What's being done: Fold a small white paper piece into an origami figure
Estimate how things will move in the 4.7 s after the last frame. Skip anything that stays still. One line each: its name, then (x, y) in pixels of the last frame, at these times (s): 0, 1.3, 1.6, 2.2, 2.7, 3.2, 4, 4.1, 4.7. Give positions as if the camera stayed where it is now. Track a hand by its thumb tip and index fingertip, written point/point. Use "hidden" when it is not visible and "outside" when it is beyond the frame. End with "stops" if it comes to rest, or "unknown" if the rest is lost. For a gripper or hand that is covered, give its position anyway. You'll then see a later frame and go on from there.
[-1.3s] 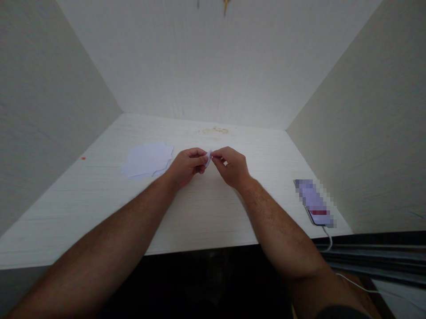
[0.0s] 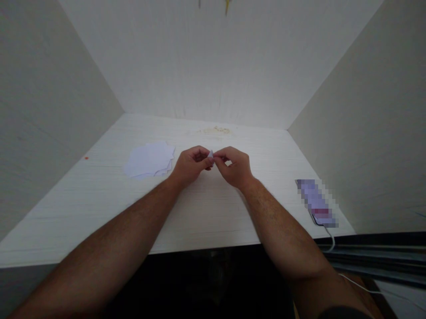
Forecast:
right hand: (216, 158)/(214, 159) (213, 157)/(215, 157) (212, 159)/(215, 158) (213, 158)/(216, 160) (213, 158)/(215, 161) (213, 158)/(216, 162) (209, 161)/(214, 163) (208, 161)/(213, 163) (211, 159)/(214, 163)

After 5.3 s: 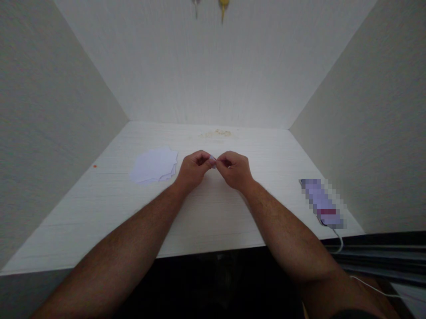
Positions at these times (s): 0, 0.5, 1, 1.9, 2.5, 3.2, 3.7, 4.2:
right hand: (218, 161)/(219, 166) (218, 162)/(219, 167) (215, 164)/(218, 169) (213, 165)/(215, 172) (213, 162)/(219, 170) (214, 161)/(219, 164) (215, 161)/(220, 165) (216, 159)/(218, 157)

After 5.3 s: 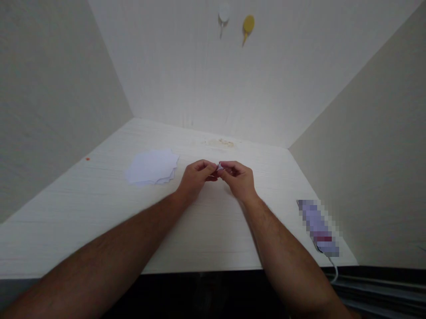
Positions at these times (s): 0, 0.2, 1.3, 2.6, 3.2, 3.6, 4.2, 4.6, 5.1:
left hand: (218, 164)/(216, 170) (219, 165)/(215, 170) (215, 173)/(214, 167) (220, 169)/(216, 166) (217, 167)/(214, 168) stops
right hand: (218, 172)/(220, 165) (217, 172)/(218, 166) (216, 176)/(219, 172) (218, 170)/(223, 172) (218, 170)/(219, 175) (217, 171)/(218, 177) (214, 175)/(216, 179) (213, 177)/(216, 180) (214, 177)/(217, 172)

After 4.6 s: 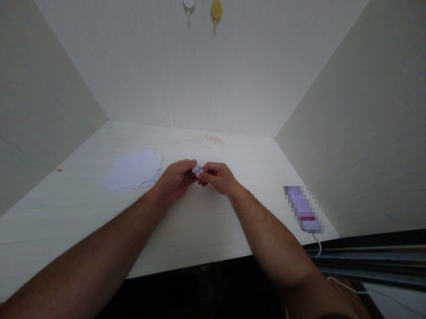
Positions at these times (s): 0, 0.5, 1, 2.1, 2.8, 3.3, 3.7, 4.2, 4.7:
left hand: (198, 162)/(197, 170) (199, 162)/(194, 169) (201, 164)/(199, 157) (204, 168)/(201, 167) (197, 162)/(200, 163) (200, 166)/(193, 159) (201, 166)/(197, 167) stops
right hand: (197, 175)/(201, 178) (199, 175)/(202, 170) (205, 164)/(207, 167) (202, 167)/(206, 168) (204, 164)/(208, 162) (202, 166)/(206, 169) (201, 169)/(204, 172) stops

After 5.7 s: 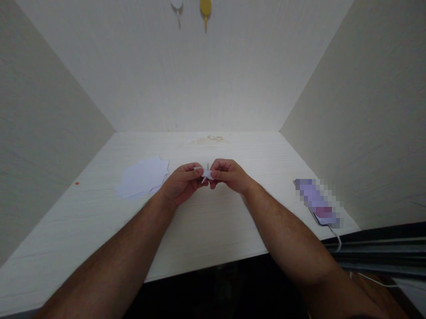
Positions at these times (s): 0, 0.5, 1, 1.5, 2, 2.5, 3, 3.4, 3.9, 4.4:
left hand: (206, 171)/(202, 175) (208, 166)/(204, 170) (209, 167)/(207, 167) (209, 168)/(206, 170) (207, 167)/(205, 169) (207, 167)/(205, 170) (207, 166)/(203, 168) (206, 168)/(202, 170) (201, 165)/(202, 169) (198, 164)/(197, 167)
right hand: (211, 175)/(213, 176) (209, 170)/(213, 169) (206, 168)/(212, 167) (206, 171)/(211, 170) (207, 171)/(212, 170) (208, 170)/(213, 170) (207, 169)/(211, 171) (207, 171)/(211, 173) stops

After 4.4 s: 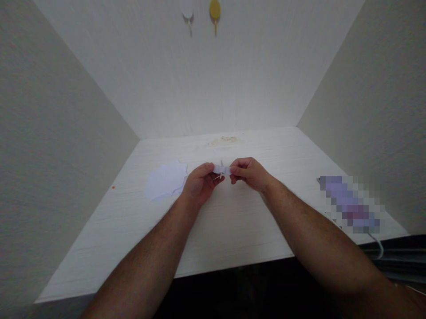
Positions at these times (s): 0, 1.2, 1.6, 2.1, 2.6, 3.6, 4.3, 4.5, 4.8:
small white origami paper crane: (222, 169) (229, 181) (228, 181) (227, 170) (219, 155) (242, 143) (280, 130) (289, 127) (289, 128)
left hand: (215, 165)/(214, 168) (216, 176)/(218, 181) (215, 177)/(217, 181) (213, 165)/(217, 170) (211, 162)/(211, 160) (227, 168)/(224, 174) stops
right hand: (230, 170)/(231, 173) (247, 177)/(240, 182) (246, 175)/(237, 180) (242, 163)/(237, 170) (228, 162)/(234, 156) (251, 140)/(252, 142) unknown

